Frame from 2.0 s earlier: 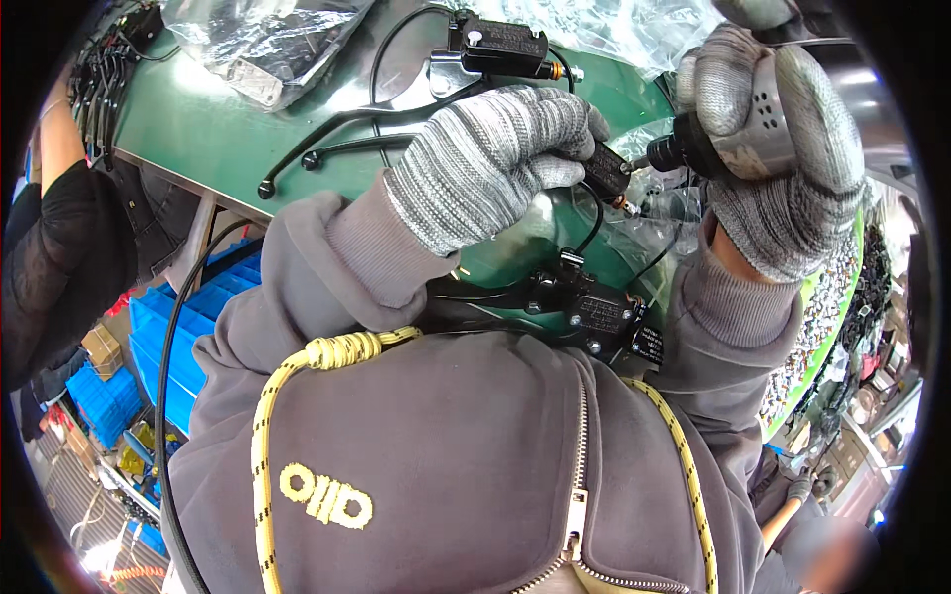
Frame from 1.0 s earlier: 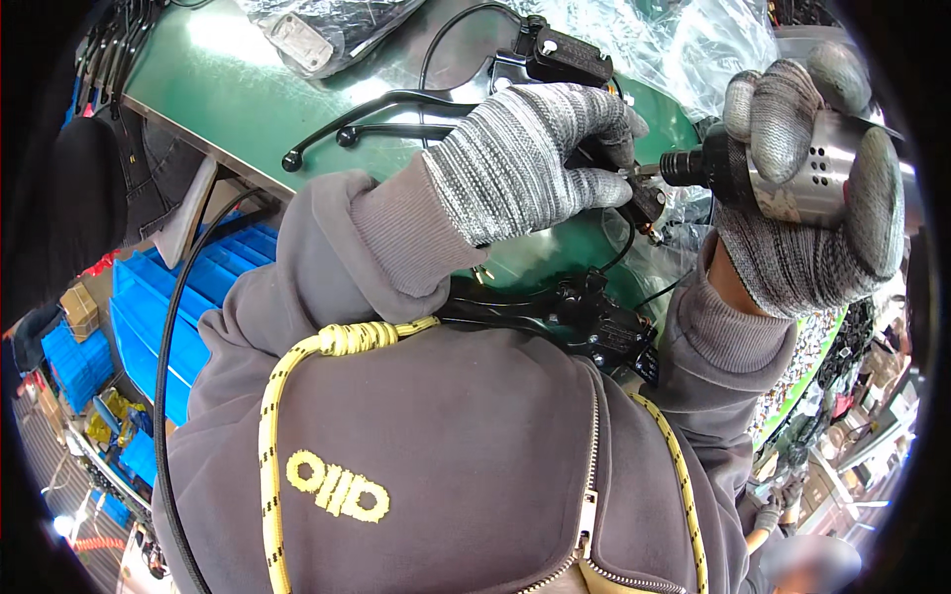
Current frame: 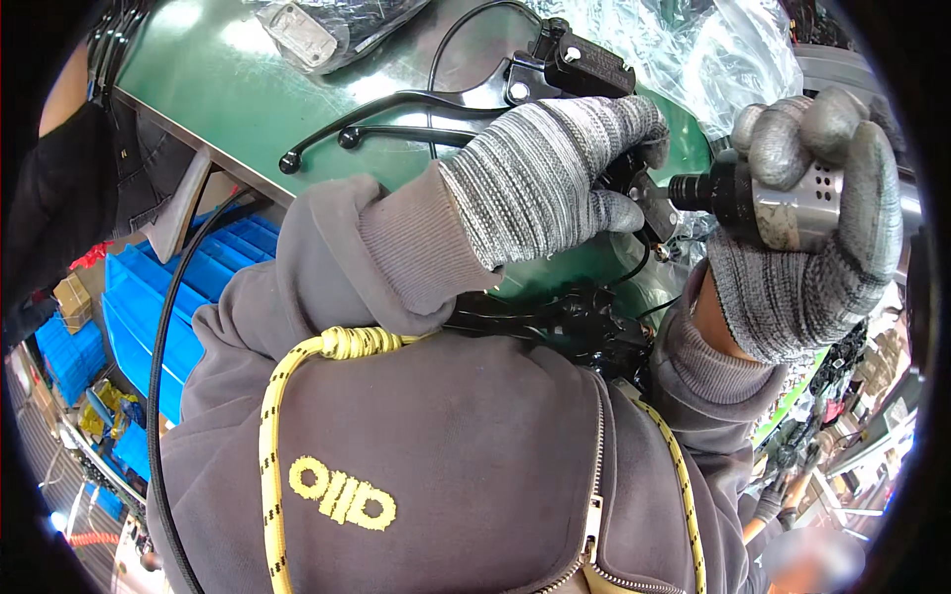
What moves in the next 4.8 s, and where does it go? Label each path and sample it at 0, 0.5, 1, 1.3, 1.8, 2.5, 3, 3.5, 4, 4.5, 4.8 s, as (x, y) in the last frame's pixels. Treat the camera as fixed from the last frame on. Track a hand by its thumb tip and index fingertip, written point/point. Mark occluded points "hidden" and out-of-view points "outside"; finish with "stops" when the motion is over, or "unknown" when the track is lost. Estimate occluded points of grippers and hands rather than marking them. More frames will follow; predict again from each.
silver and black power screwdriver: (788, 200) (810, 209) (794, 101) (893, 179) (804, 42) (786, 49) (790, 49) (797, 53) (799, 60) (787, 56) (782, 58)
black brake lever assembly: (630, 186) (632, 187) (628, 160) (632, 184) stops
black brake lever assembly: (562, 71) (562, 71) (562, 71) (562, 71) (585, 75) (604, 92) stops
left hand: (636, 220)/(649, 154) (626, 217)/(653, 147) (617, 195)/(644, 132) (623, 182)/(644, 144) (569, 100)/(580, 62) (557, 105)/(584, 85) (563, 109)/(586, 80) (559, 112)/(586, 78) (564, 114)/(587, 80) (573, 112)/(589, 80) (576, 115)/(595, 84)

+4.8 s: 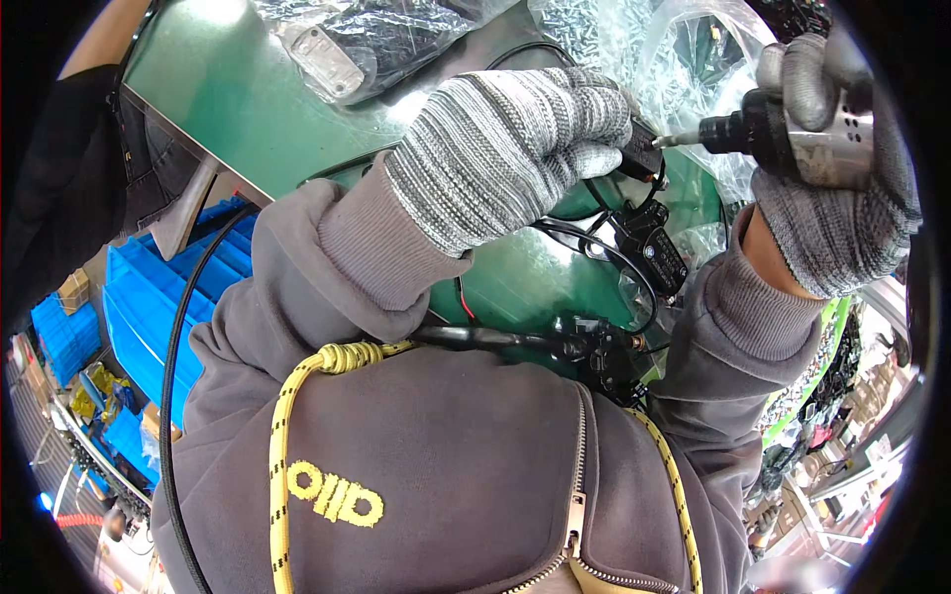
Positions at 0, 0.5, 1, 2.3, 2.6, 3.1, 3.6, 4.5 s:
silver and black power screwdriver: (810, 137) (817, 135) (812, 125) (823, 151) (824, 140) (820, 131) (813, 114) (702, 24)
black brake lever assembly: (630, 148) (629, 149) (613, 132) (619, 127) (619, 130) (615, 126) (612, 123) (600, 109)
left hand: (596, 166)/(618, 137) (591, 152)/(608, 129) (611, 155)/(618, 114) (611, 148)/(625, 86) (618, 156)/(632, 86) (608, 153)/(626, 95) (616, 157)/(626, 82) (590, 149)/(592, 67)

